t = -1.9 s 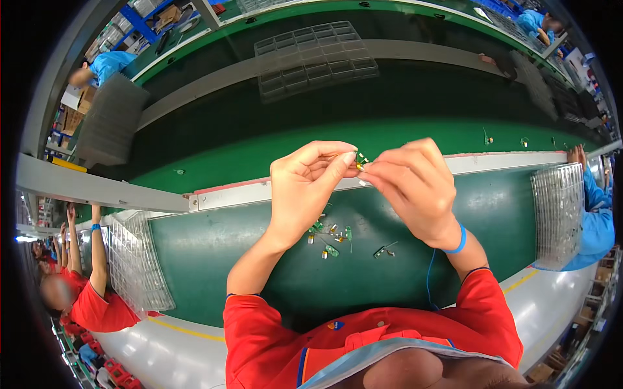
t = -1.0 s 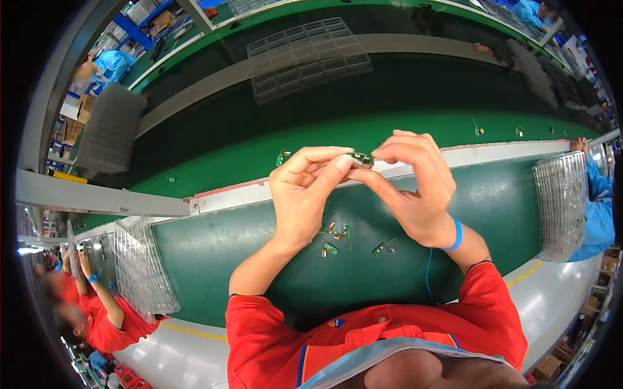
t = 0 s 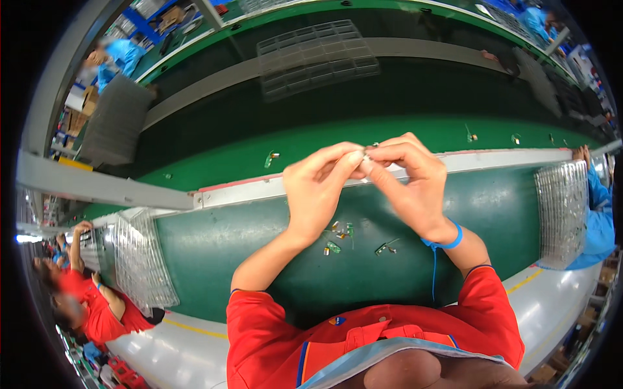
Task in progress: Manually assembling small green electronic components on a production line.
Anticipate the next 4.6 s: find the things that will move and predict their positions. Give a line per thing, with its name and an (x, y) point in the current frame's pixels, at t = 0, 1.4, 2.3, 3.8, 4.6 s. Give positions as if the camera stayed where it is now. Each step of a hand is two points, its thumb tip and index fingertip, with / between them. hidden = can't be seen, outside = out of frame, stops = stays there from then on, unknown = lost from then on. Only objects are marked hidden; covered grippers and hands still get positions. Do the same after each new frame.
small green circuit board with wire: (366, 152) hidden hidden (204, 166) (204, 166)
small green circuit board with wire: hidden (312, 131) (321, 137) (330, 132) (342, 121)
left hand: (352, 154)/(356, 145) (310, 140)/(306, 131) (313, 131)/(321, 127) (320, 135)/(322, 121) (336, 119)/(339, 115)
right hand: (368, 166)/(370, 157) (321, 140)/(320, 121) (342, 145)/(333, 132) (338, 141)/(342, 124) (346, 128)/(350, 116)

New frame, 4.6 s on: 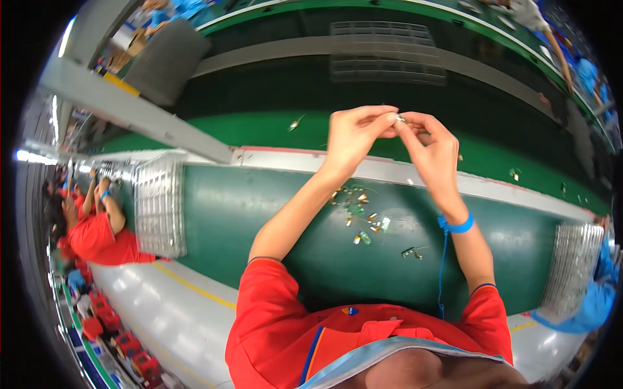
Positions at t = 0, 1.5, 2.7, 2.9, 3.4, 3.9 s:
small green circuit board with wire: (399, 119) hidden (245, 128) stops
small green circuit board with wire: hidden (384, 123) (402, 121) (403, 125) (380, 122) (368, 124)
left hand: (392, 116)/(394, 112) (381, 141)/(388, 120) (384, 106)/(385, 105) (388, 122)/(388, 112) (367, 117)/(368, 113) (355, 119)/(358, 113)
right hand: (399, 126)/(404, 117) (393, 128)/(389, 118) (417, 124)/(412, 118) (413, 129)/(410, 121) (387, 145)/(387, 134) (387, 150)/(389, 141)

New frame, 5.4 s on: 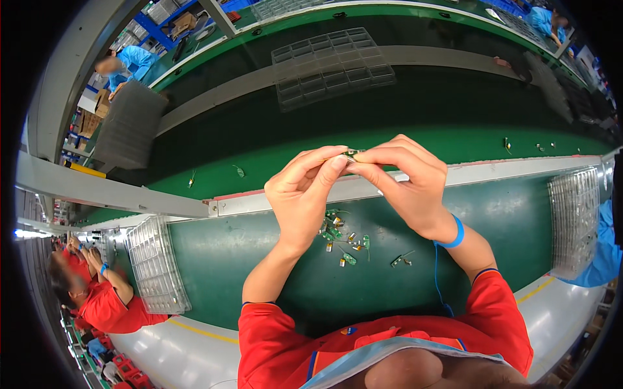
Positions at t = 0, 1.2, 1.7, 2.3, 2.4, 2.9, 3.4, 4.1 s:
small green circuit board with wire: (350, 154) (340, 143) hidden hidden hidden hidden hidden hidden
small green circuit board with wire: (365, 170) (365, 170) (301, 154) (347, 139) (355, 139) (359, 146) (354, 153) (346, 157)
left hand: (340, 163)/(340, 147) (290, 140)/(290, 138) (299, 160)/(297, 152) (343, 142)/(343, 138) (350, 138)/(350, 135) (330, 143)/(333, 131) (334, 152)/(340, 140) (343, 169)/(344, 148)
right hand: (357, 169)/(363, 155) (344, 148)/(349, 143) (330, 164)/(331, 147) (359, 141)/(348, 132) (365, 141)/(361, 135) (363, 159)/(364, 153) (364, 165)/(367, 161) (359, 163)/(360, 158)

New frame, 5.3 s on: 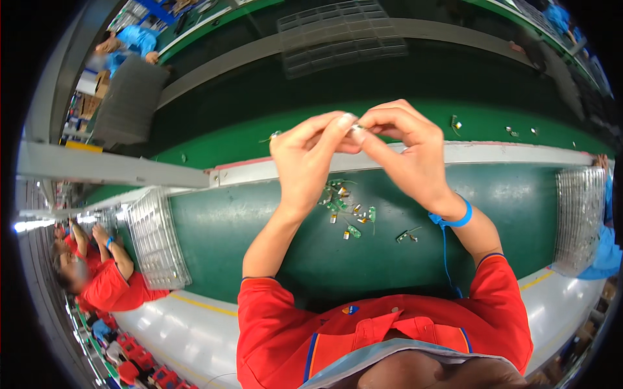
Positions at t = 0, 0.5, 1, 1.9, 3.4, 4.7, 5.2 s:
small green circuit board with wire: (356, 127) (353, 114) hidden hidden hidden (267, 132) (267, 132)
small green circuit board with wire: hidden (304, 135) (327, 130) (338, 116) (348, 110) (364, 119) (362, 121)
left hand: (345, 117)/(349, 112) (282, 136)/(282, 129) (315, 134)/(317, 128) (328, 120)/(331, 112) (333, 111)/(340, 104) (347, 122)/(351, 111) (349, 123)/(351, 111)
right hand: (361, 132)/(363, 120) (357, 120)/(359, 113) (336, 138)/(341, 122) (361, 126)/(369, 114) (363, 122)/(367, 117) (371, 131)/(374, 109) (367, 131)/(370, 114)

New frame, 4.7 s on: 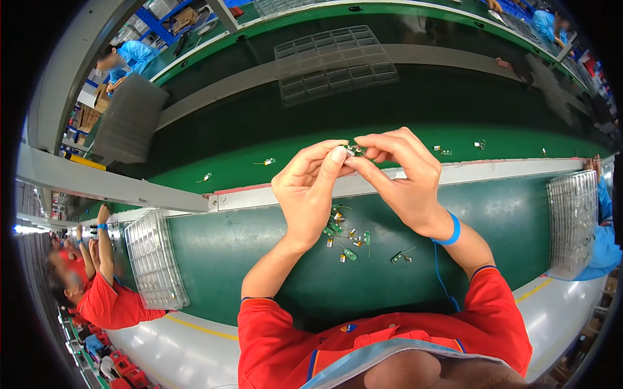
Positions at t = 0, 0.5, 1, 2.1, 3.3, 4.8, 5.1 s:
small green circuit board with wire: (354, 150) (353, 152) (343, 146) (289, 168) hidden (243, 176) (243, 176)
small green circuit board with wire: (438, 152) (438, 152) (438, 152) (438, 152) (348, 145) (358, 159) (361, 162)
left hand: (338, 154)/(342, 143) (340, 155)/(342, 143) (325, 145)/(329, 136) (288, 162)/(284, 162) (329, 147)/(327, 134) (349, 165)/(353, 149) (351, 166)/(354, 152)
right hand: (360, 161)/(363, 140) (357, 161)/(360, 145) (347, 156)/(349, 148) (345, 148)/(342, 139) (355, 157)/(359, 148) (368, 166)/(368, 161) (366, 169)/(368, 162)

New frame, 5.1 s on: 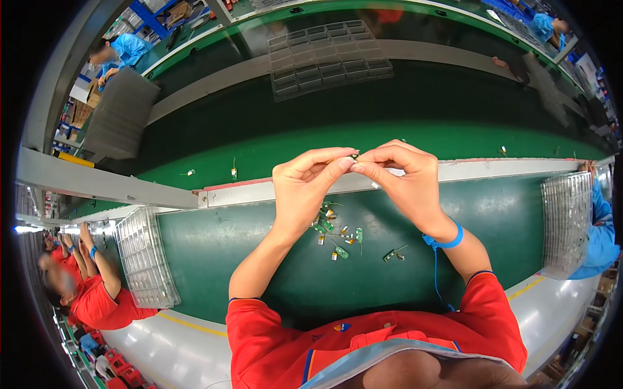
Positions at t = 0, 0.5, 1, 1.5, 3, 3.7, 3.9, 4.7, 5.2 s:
small green circuit board with wire: (354, 158) (353, 159) (349, 162) (352, 166) (223, 178) stops
small green circuit board with wire: hidden hidden hidden hidden hidden (381, 121) (384, 115) (359, 154) (359, 159)
small green circuit board with wire: (435, 145) (435, 145) (435, 145) (435, 145) (339, 148) (377, 219) stops
left hand: (345, 162)/(348, 148) (340, 161)/(341, 147) (343, 168)/(343, 149) (345, 167)/(346, 156) (290, 160)/(291, 156) (368, 149)/(371, 145) (360, 145)/(362, 129) (352, 160)/(354, 148) (351, 160)/(353, 152)
right hand: (360, 165)/(362, 158) (357, 171)/(359, 152) (359, 174)/(358, 158) (357, 177)/(360, 164) (356, 143)/(350, 134) (381, 136)/(372, 122) (386, 136)/(379, 122) (379, 164)/(381, 155) (378, 175)/(379, 169)

